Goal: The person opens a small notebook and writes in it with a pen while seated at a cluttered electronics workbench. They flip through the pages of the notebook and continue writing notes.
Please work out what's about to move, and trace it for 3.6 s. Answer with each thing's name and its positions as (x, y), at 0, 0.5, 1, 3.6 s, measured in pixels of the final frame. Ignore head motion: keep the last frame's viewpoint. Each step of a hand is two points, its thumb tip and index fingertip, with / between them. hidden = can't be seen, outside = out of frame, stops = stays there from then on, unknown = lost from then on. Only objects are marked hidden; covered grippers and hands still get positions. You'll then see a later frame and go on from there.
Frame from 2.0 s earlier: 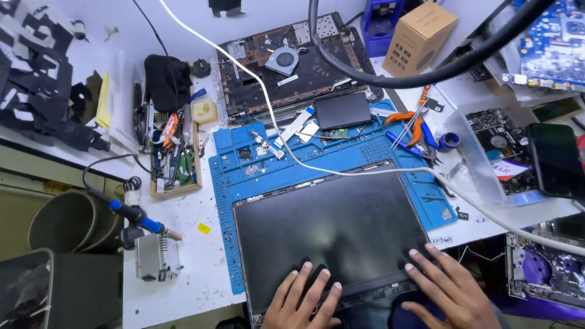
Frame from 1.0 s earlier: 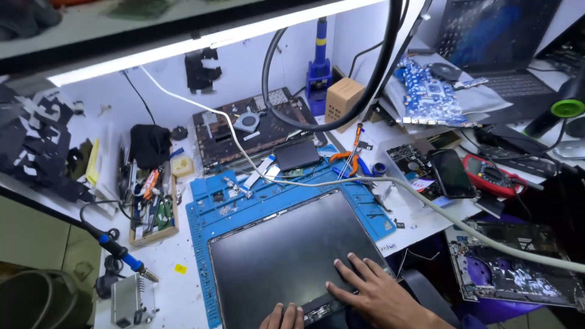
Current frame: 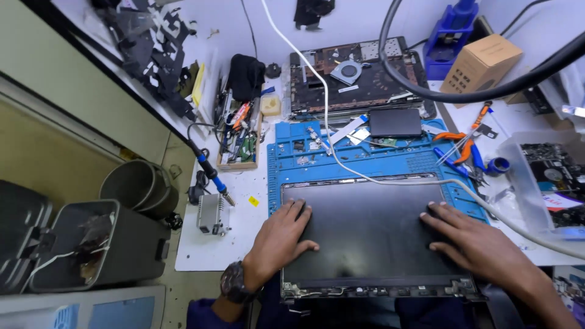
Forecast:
left hand: (318, 247)/(310, 206) (323, 233)/(312, 192) (322, 216)/(318, 190) unknown
right hand: (434, 248)/(422, 216) (410, 213)/(399, 187) (409, 210)/(398, 184) (475, 47)/(477, 36)

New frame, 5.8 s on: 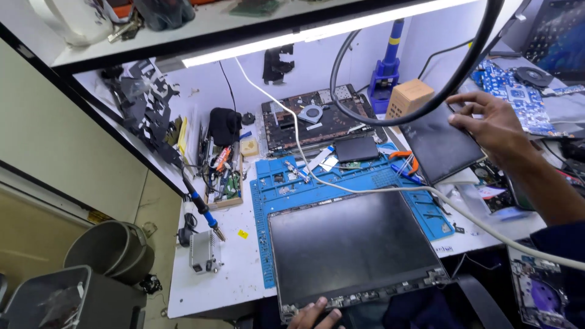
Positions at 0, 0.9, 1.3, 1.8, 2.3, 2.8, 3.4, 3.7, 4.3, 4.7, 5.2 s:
small black-covered notebook: (441, 142) (360, 248) (367, 250) (349, 253) (339, 256) (335, 257) (336, 255) (337, 256) (342, 237) (336, 236) (333, 238)
right hand: (448, 120)/(447, 102) (368, 245)/(360, 241) (380, 302)/(372, 278) (379, 283)/(383, 276) (377, 293)/(363, 280) (361, 298)/(359, 265) (372, 282)/(362, 263) (371, 279)/(366, 262) (385, 263)/(383, 249) (393, 265)/(396, 260) (562, 120)/(555, 131)

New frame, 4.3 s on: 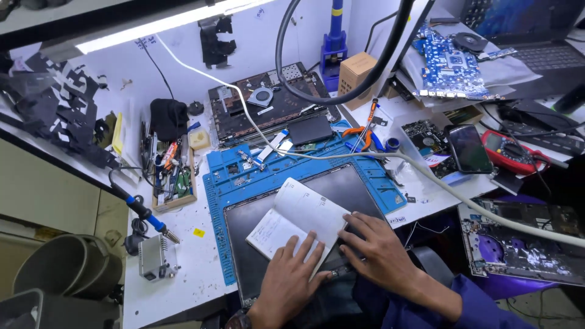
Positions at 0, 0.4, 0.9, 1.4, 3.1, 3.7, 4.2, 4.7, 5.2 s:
small black-covered notebook: (298, 227) (292, 227) (292, 228) (293, 226) (290, 235) (290, 236) (288, 229) (289, 231) (296, 227)
blue laptop motherboard with fan: (452, 64) (452, 64) (452, 64) (451, 59) (404, 196) (268, 165) (271, 160) (274, 164) (274, 164)
left hand: (332, 274)/(323, 243) (307, 258)/(306, 232) (309, 261)/(307, 235) (310, 260)/(306, 234) (312, 254)/(312, 226) (300, 251)/(305, 229) (298, 246)/(305, 227) (299, 247)/(304, 227) (278, 239)/(282, 217)
right hand: (341, 248)/(339, 234) (347, 249)/(351, 243) (496, 85)/(491, 96) (469, 80)/(472, 91) (463, 177)/(451, 147) (311, 139)/(316, 139) (307, 137)/(313, 132) (371, 119)/(368, 117) (387, 121)/(394, 111)

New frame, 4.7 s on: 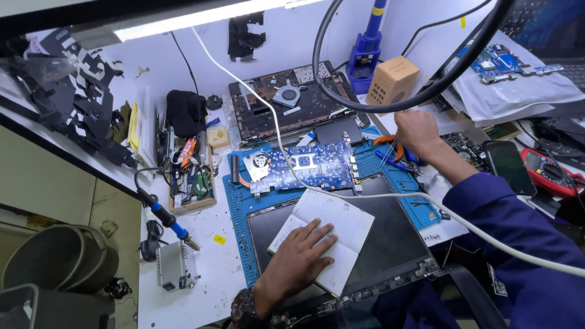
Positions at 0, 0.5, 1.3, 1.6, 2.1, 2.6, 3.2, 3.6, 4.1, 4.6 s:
small black-covered notebook: (322, 240) (329, 237) (332, 234) (330, 230) (323, 228) (320, 227) stops
white pen with blue end: hidden hidden (360, 261) (310, 250) (310, 237) (309, 239) (309, 239) (308, 242) (308, 246) (308, 240)
left hand: (333, 259)/(338, 237) (309, 248)/(313, 225) (313, 236)/(314, 228) (310, 234)/(315, 228) (306, 231)/(311, 225) (305, 236)/(310, 226) (302, 228)/(307, 232) stops
right hand: (406, 125)/(402, 123) (416, 127)/(424, 117) (349, 261)/(348, 254) (302, 251)/(296, 250) (301, 244)/(298, 244) (302, 246)/(301, 247) (301, 245)/(300, 246) (300, 247)/(299, 248) (302, 248)/(299, 252) (300, 248)/(302, 247)

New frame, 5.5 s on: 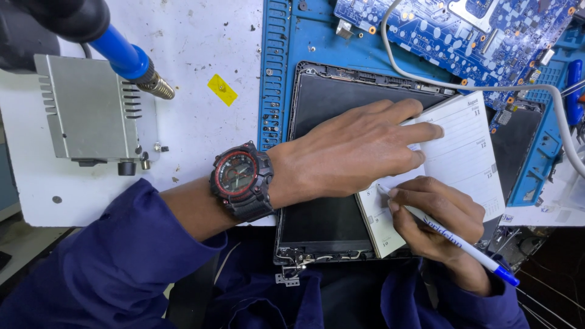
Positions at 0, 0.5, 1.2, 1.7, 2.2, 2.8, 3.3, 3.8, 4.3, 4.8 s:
right hand: (392, 195)/(394, 196) (391, 196)/(392, 198) (399, 200)/(402, 197) (395, 194)/(394, 195) (395, 193)/(394, 195) (399, 193)/(396, 195) (402, 196)/(400, 197) (402, 191)/(401, 193) stops

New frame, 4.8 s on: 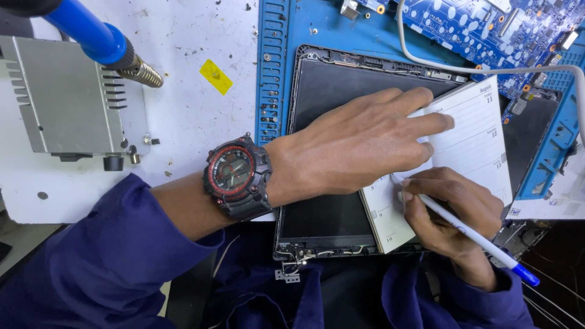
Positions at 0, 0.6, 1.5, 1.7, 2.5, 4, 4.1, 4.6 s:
right hand: (410, 185)/(407, 187) (415, 185)/(414, 186) (412, 184)/(410, 184) (411, 184)/(412, 186) (416, 181)/(414, 185) (418, 180)/(417, 184) stops

